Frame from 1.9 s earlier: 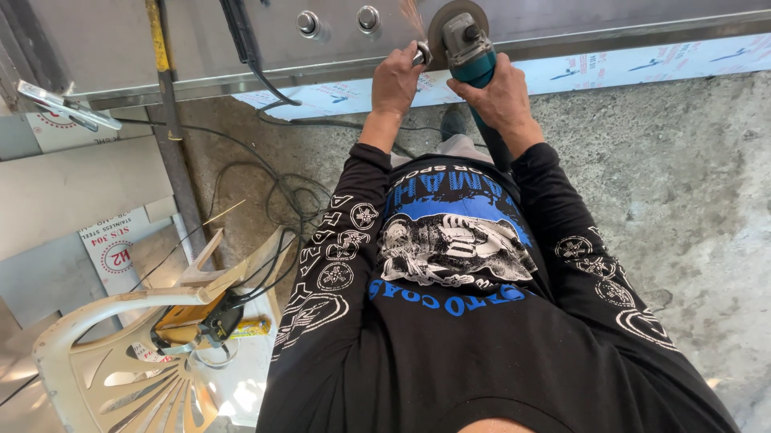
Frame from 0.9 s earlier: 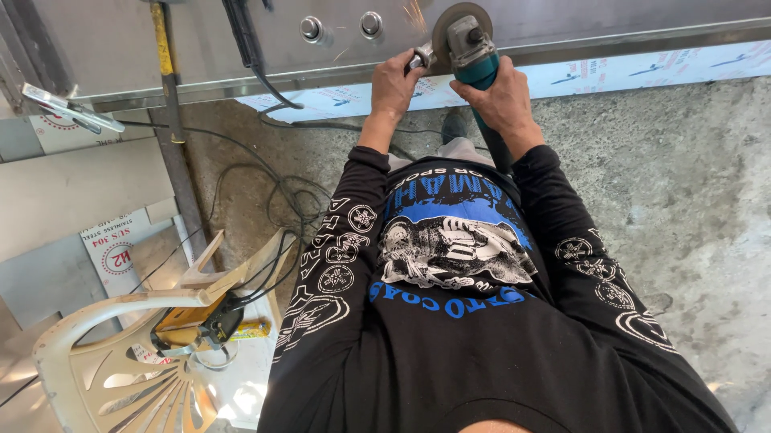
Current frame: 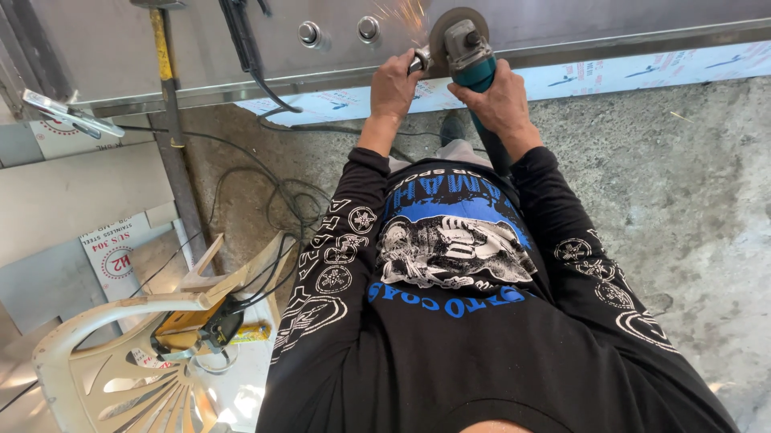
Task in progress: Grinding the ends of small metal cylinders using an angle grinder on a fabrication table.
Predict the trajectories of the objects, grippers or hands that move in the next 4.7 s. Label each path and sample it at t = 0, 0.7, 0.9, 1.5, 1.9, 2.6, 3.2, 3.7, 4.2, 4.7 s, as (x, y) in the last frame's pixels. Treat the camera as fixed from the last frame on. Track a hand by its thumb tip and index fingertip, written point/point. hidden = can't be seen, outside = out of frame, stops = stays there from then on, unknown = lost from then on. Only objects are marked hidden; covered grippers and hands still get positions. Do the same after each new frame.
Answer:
teal angle grinder: (475, 75) (478, 77) (474, 80) (514, 69) (516, 70) (481, 81) (476, 84) (476, 81) (474, 83) (480, 78)
small shiny metal cylinder: (419, 61) (422, 65) (422, 65) (410, 16) outside hidden hidden hidden hidden hidden
small shiny metal cylinder: (369, 29) (369, 29) (369, 29) (369, 29) (388, 43) (421, 66) stops
left hand: (420, 73)/(412, 49) (423, 78)/(414, 56) (424, 78)/(415, 56) outside (369, 18)/(364, 1) (422, 77)/(410, 57) (427, 78)/(417, 56) stops
right hand: (449, 89)/(485, 78) (453, 90)/(487, 82) (450, 92)/(486, 83) (486, 75)/(510, 72) (489, 75)/(509, 76) (457, 93)/(494, 84) (451, 100)/(489, 87) (450, 97)/(488, 85) (450, 99)/(489, 85) (455, 92)/(494, 82)

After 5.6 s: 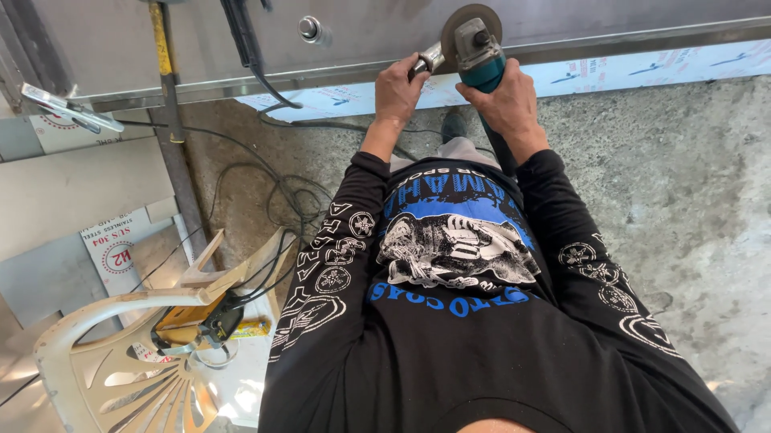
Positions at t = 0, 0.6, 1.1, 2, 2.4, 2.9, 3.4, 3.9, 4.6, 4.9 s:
left hand: (428, 74)/(416, 52) (428, 72)/(418, 50) (418, 60)/(421, 70) (424, 57)/(418, 69) (426, 59)/(417, 63) (427, 61)/(417, 63) (425, 59)/(416, 62) (420, 55)/(420, 70) (420, 57)/(419, 67) (412, 56)/(416, 65)

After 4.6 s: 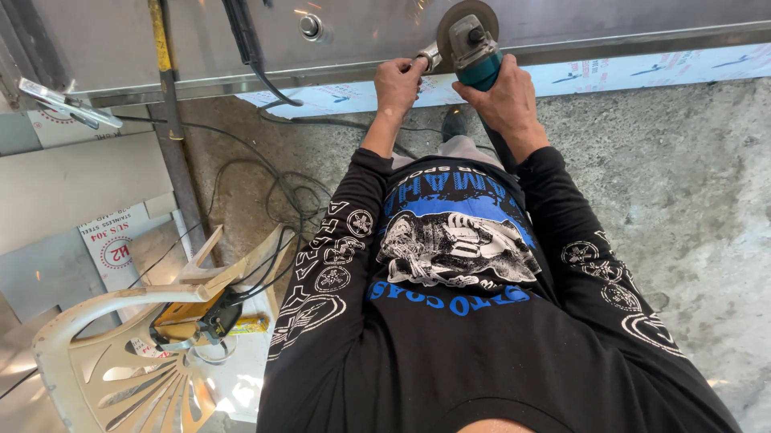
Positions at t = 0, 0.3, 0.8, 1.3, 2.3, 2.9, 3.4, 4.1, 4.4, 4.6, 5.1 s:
left hand: (424, 57)/(423, 66) (416, 56)/(419, 64) (418, 54)/(413, 48) (416, 49)/(415, 54) (416, 48)/(412, 52) (416, 49)/(413, 51) (418, 50)/(411, 51) (416, 51)/(410, 51) (410, 52)/(412, 56) stops

